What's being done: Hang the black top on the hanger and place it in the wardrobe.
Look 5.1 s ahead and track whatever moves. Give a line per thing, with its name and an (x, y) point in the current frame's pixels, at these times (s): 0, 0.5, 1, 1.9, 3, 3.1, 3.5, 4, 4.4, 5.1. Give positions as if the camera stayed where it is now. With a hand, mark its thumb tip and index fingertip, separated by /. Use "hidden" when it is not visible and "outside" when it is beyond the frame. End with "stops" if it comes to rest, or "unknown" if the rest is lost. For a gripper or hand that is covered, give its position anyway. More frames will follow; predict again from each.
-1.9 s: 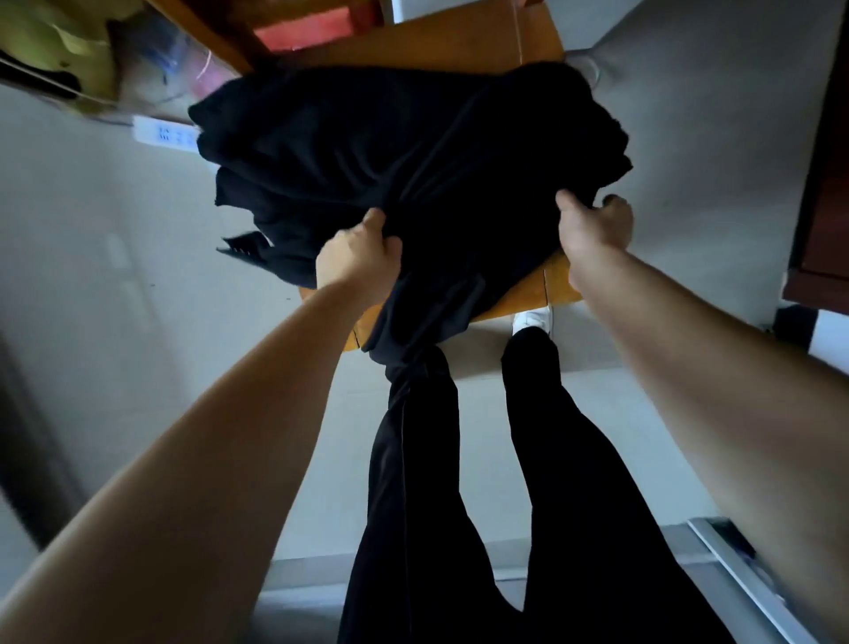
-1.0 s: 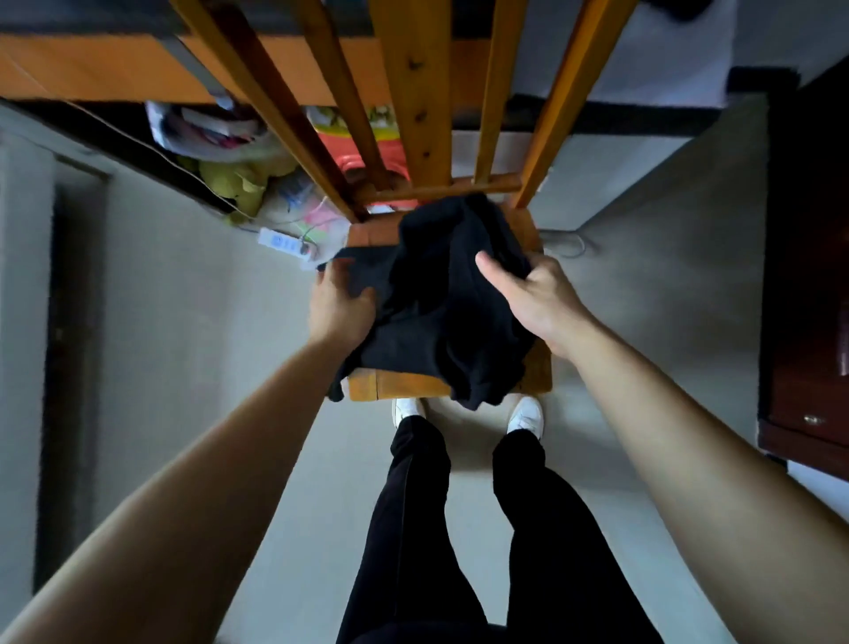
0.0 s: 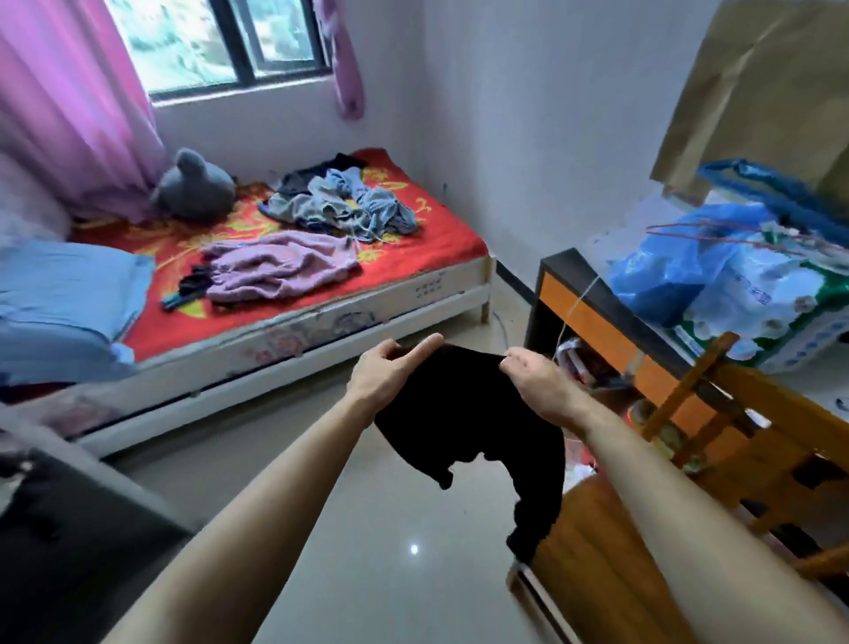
black top: (464, 412) (144, 429) (16, 461) outside outside outside outside outside outside outside
left hand: (439, 332)/(418, 364) (62, 407)/(55, 400) outside outside outside outside outside outside outside outside
right hand: (502, 359)/(502, 386) (166, 335)/(170, 348) outside unknown

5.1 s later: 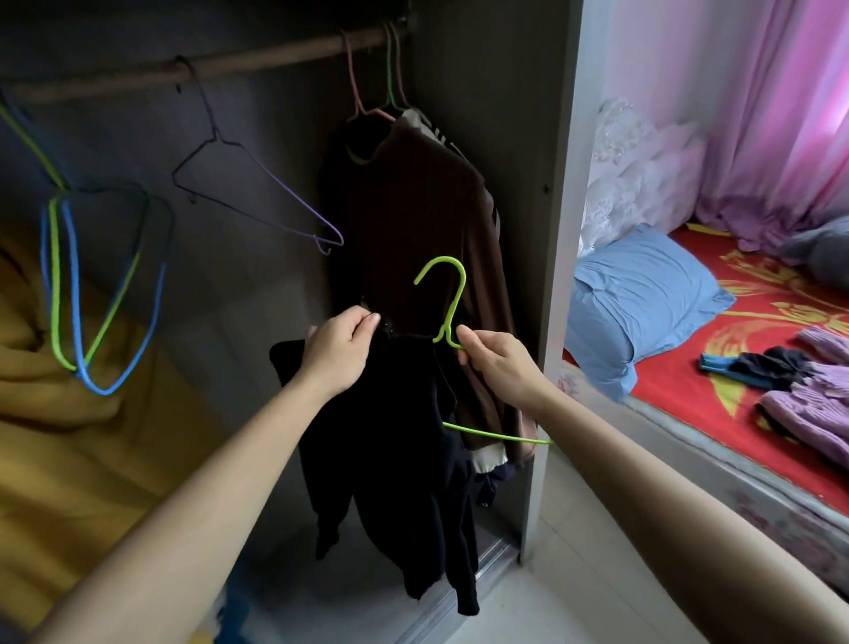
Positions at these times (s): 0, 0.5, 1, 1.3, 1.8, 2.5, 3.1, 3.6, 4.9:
black top: (391, 445) (379, 429) (382, 438) (390, 411) (405, 410) (408, 406) (433, 403) (440, 397) (334, 370)
green hanger: (444, 385) (407, 363) (412, 353) (402, 319) (415, 315) (364, 325) (419, 295) (428, 279) (304, 232)
purple wire hanger: (249, 193) (249, 193) (249, 193) (249, 193) (249, 193) (249, 193) (249, 193) (249, 193) (213, 182)
left hand: (373, 312)/(371, 336) (344, 275)/(349, 312) (385, 262)/(372, 302) (349, 244)/(354, 290) (367, 239)/(373, 284) (324, 281)/(319, 314) (379, 244)/(377, 284) (331, 265)/(323, 307) (294, 206)/(294, 207)
right hand: (461, 325)/(464, 365) (476, 372)/(465, 349) (485, 364)/(486, 335) (467, 416)/(466, 373) (443, 382)/(454, 372) (522, 353)/(534, 353) (466, 306)/(457, 285) (480, 275)/(469, 272) (414, 216)/(429, 241)

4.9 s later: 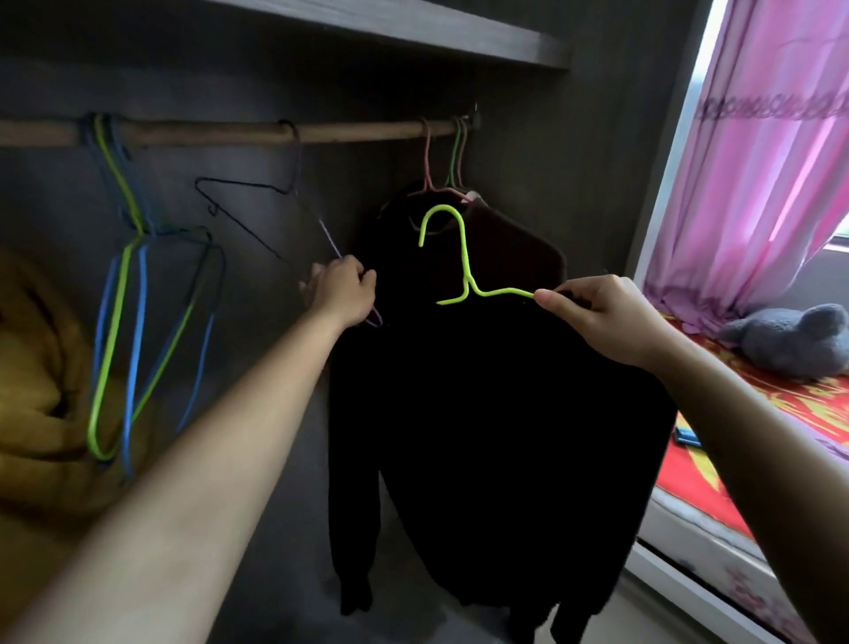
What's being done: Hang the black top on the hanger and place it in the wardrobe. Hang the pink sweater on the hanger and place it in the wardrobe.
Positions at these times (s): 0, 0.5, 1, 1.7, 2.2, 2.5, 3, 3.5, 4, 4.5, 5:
black top: (491, 451) (433, 316) (401, 342) (419, 337) stops
green hanger: (471, 303) (405, 156) (395, 202) stops
purple wire hanger: (292, 239) (297, 227) (309, 252) (334, 259) stops
left hand: (368, 269)/(361, 270) (327, 301)/(329, 275) (333, 316)/(300, 277) (524, 457)/(500, 407) unknown
right hand: (539, 292)/(541, 316) (446, 154)/(453, 180) (421, 252)/(430, 237) (632, 481)/(651, 442) unknown

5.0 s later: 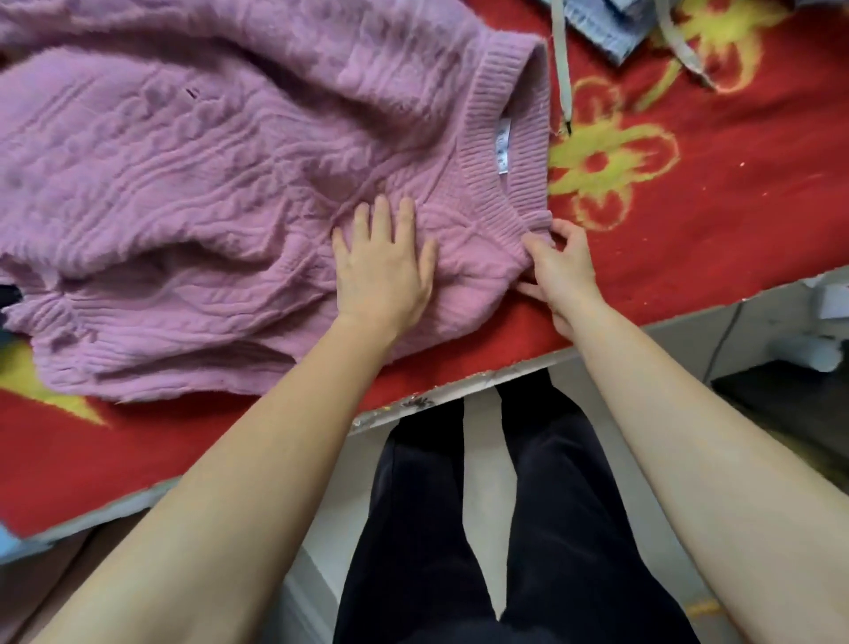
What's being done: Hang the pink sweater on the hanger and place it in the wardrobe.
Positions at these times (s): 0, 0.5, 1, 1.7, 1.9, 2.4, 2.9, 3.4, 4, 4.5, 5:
pink knitted sweater: (265, 199) (257, 171) (119, 249) hidden outside outside outside outside outside outside outside
left hand: (427, 244)/(398, 207) (511, 68)/outside (212, 423)/(185, 405) unknown
right hand: (521, 243)/(539, 227) (513, 244)/(534, 225) (438, 317)/(436, 301) unknown

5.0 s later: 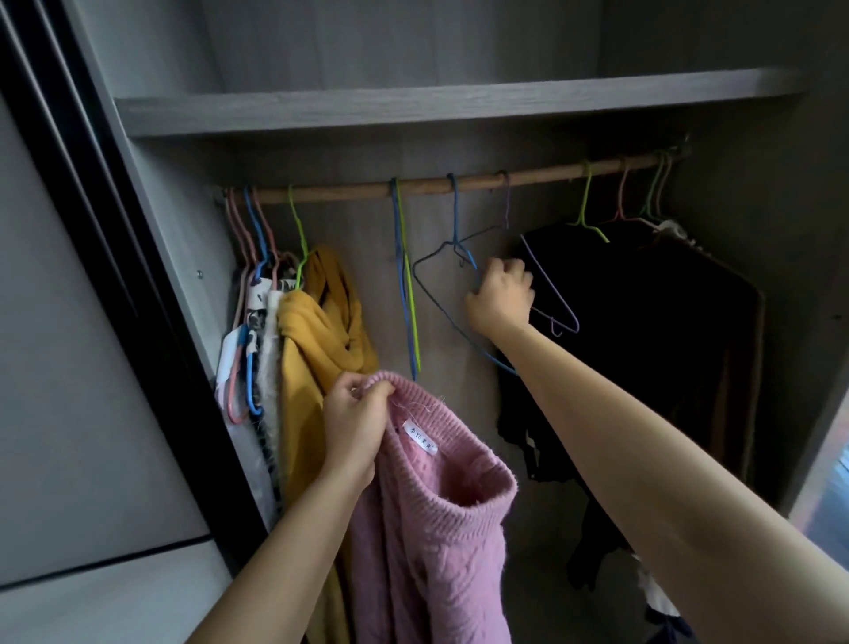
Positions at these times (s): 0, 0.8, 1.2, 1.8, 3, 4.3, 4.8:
pink knitted sweater: (438, 544) (416, 554) (451, 607) (510, 610) (527, 544) (556, 543) (582, 572)
green hanger: (411, 305) (476, 300) (569, 503) (596, 555) (564, 486) (526, 408) (580, 428)
blue hanger: (464, 299) (478, 310) stops
left hand: (386, 383)/(381, 385) (381, 397)/(373, 399) (428, 464)/(424, 454) (479, 470)/(484, 461) (524, 371)/(505, 378) (480, 342)/(458, 360) (543, 372)/(515, 405)
right hand: (476, 293)/(490, 279) (483, 316)/(481, 326) (587, 455)/(578, 462) (603, 513)/(602, 531) (580, 431)/(567, 448) (688, 565)/(682, 560) (741, 483)/(729, 474)

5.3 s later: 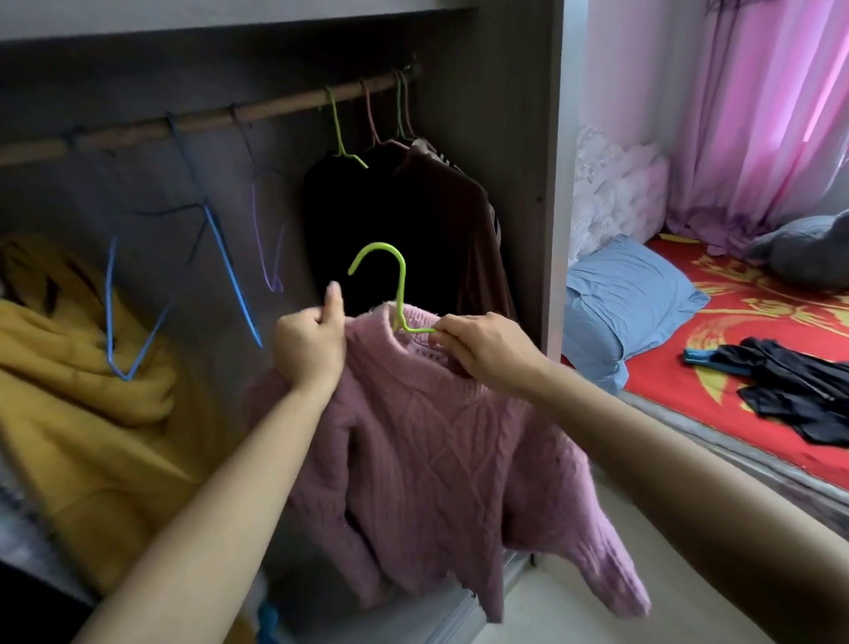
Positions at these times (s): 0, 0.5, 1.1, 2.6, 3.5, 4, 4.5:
pink knitted sweater: (424, 458) (413, 444) (436, 417) (402, 288) (348, 282) (340, 295) (380, 327)
green hanger: (405, 335) (393, 312) (387, 263) (319, 162) (290, 132) (286, 160) (309, 159)
blue hanger: (219, 259) (219, 259) (219, 259) (220, 236) (232, 262) (196, 290) (216, 237)
purple wire hanger: (268, 232) (268, 232) (268, 232) (251, 212) (254, 249) (239, 248) (250, 226)
blue hanger: (146, 285) (146, 285) (146, 285) (149, 218) (176, 266) stops
left hand: (325, 278)/(327, 332) (337, 305)/(347, 331) (307, 260)/(323, 297) (245, 197)/(238, 101) (245, 196)/(217, 106) (258, 165)/(227, 118) (382, 181)/(366, 155)
right hand: (437, 335)/(440, 338) (432, 304)/(435, 305) (426, 256)/(423, 254) (360, 153)/(371, 158) (331, 142)/(328, 141) (330, 192)/(337, 160) (482, 202)/(486, 189)

